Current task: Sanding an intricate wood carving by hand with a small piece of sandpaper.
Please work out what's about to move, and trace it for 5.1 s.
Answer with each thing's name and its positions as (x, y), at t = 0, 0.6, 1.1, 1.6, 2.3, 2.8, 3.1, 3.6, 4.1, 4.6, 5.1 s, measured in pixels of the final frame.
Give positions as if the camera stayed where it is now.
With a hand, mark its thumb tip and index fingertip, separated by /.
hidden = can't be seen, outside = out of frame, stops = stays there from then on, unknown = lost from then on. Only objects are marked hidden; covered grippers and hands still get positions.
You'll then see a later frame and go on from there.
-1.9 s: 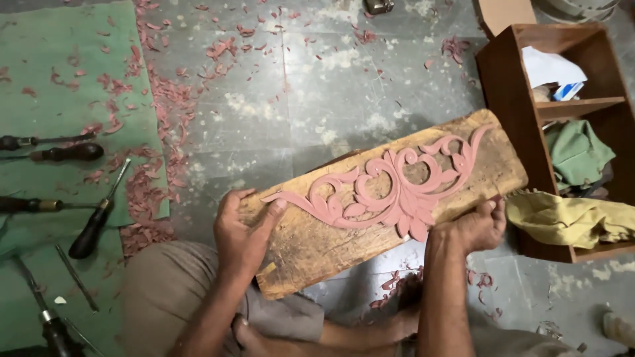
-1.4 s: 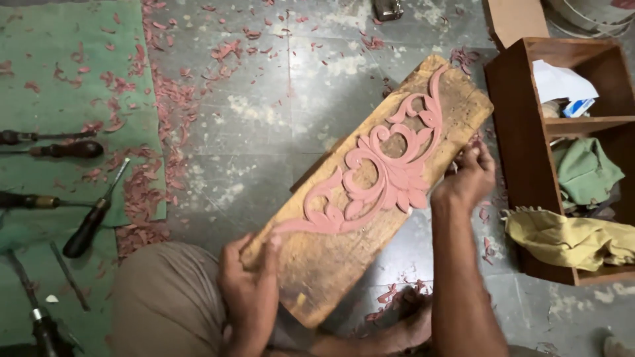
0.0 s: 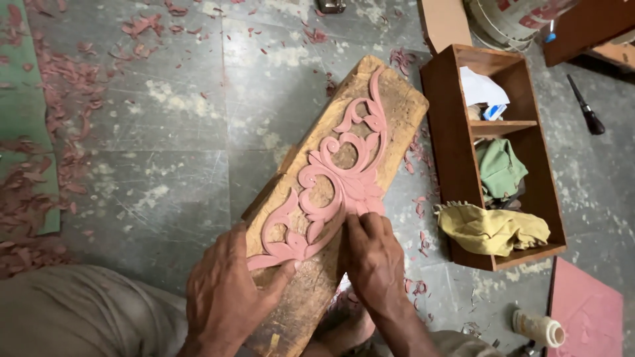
left hand: (289, 264)/(237, 220) (290, 262)/(241, 220) (288, 264)/(240, 223) (290, 266)/(245, 222) (294, 262)/(244, 217) (293, 257)/(248, 213) (294, 256)/(242, 216) (295, 256)/(248, 216) (295, 255)/(245, 214) (296, 257)/(252, 217) (300, 258)/(250, 213)
right hand: (350, 234)/(349, 209) (350, 219)/(346, 205) (357, 212)/(354, 206) (356, 210)/(354, 201) (350, 226)/(351, 210) (355, 227)/(352, 212) (352, 223)/(353, 210) (355, 225)/(354, 215) (352, 224)/(354, 212) (351, 221)/(350, 206) (357, 219)/(355, 200)

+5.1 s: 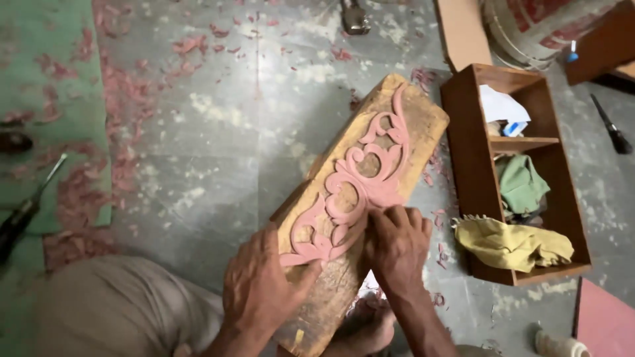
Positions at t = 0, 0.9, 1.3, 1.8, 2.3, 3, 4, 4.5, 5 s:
wooden board with pink floral carving: (353, 206) (353, 199) (352, 197) (351, 196) (350, 196) (342, 201) (355, 202) (346, 201) (342, 173)
small piece of sandpaper: hidden hidden hidden hidden hidden hidden (384, 219) (407, 280) (437, 247)
left hand: (316, 264)/(270, 220) (318, 257)/(274, 218) (327, 254)/(284, 192) (337, 225)/(339, 191) (339, 214)/(338, 185) (287, 271)/(256, 239) (290, 267)/(261, 238) (378, 339)/(369, 285) (315, 321)/(310, 305)
right hand: (369, 229)/(368, 211) (373, 226)/(372, 208) (370, 228)/(369, 208) (371, 227)/(369, 204) (367, 228)/(367, 208) (364, 233)/(364, 211) (384, 238)/(377, 226) (418, 291)/(414, 280) (437, 266)/(424, 255)

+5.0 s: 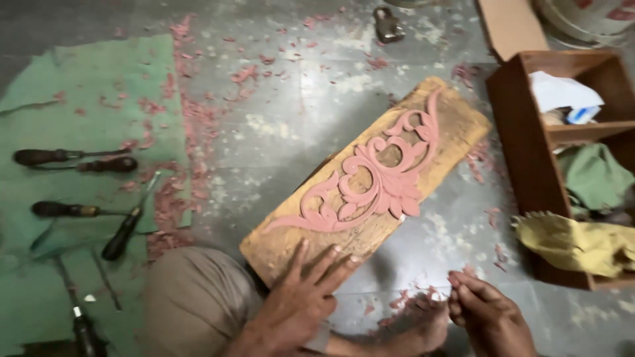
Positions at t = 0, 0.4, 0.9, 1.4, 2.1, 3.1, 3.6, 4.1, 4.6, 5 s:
wooden board with pink floral carving: (367, 186) (361, 207) stops
small piece of sandpaper: (466, 272) (422, 267) hidden hidden (384, 200) hidden hidden (404, 213) hidden hidden
left hand: (332, 313)/(330, 300) (276, 223)/(260, 196) (260, 199)/(248, 212) (262, 198)/(248, 211) (260, 196)/(247, 209) (264, 196)/(250, 208) stops
right hand: (465, 290)/(453, 279) (429, 273)/(426, 265) (391, 223)/(382, 208) (386, 221)/(378, 203) (390, 212)/(388, 200) (380, 195)/(381, 190) (380, 194)/(381, 187) (414, 219)/(411, 208) (390, 217)/(383, 202) (389, 220)/(381, 203)

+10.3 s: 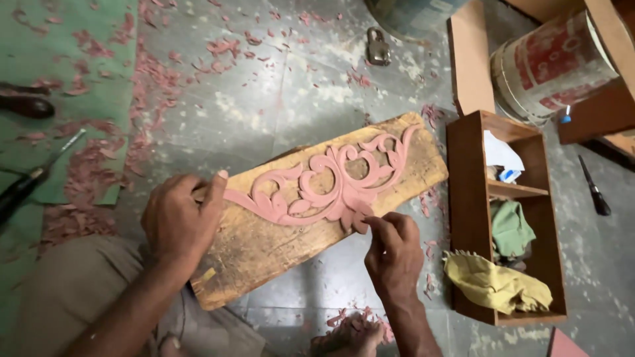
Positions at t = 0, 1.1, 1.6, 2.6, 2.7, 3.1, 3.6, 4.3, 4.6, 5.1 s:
right hand: (371, 228)/(367, 220) (354, 219)/(349, 202) (350, 215)/(347, 202) (353, 213)/(349, 199) (358, 221)/(350, 205) (355, 224)/(348, 208) (352, 215)/(348, 201) (349, 212)/(343, 198) (348, 214)/(345, 199) (353, 225)/(343, 210)

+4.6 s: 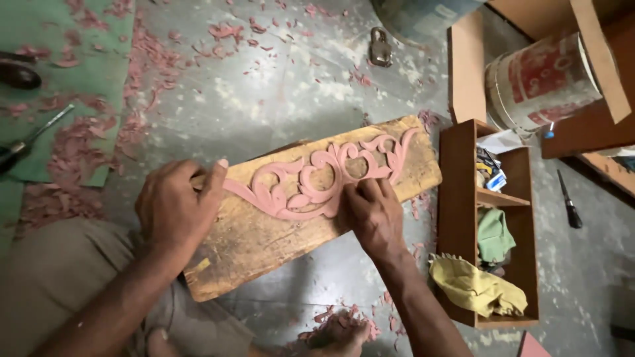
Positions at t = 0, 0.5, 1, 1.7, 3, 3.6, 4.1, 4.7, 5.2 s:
small piece of sandpaper: hidden hidden hidden (357, 223) (381, 274) (353, 210) (361, 217) (356, 213) (351, 210)
right hand: (351, 206)/(349, 192) (355, 217)/(346, 202) (352, 207)/(346, 193) (374, 234)/(362, 213) (384, 289)/(382, 269) (370, 232)/(357, 210) (373, 243)/(362, 218) (367, 234)/(354, 214) (360, 226)/(348, 208)

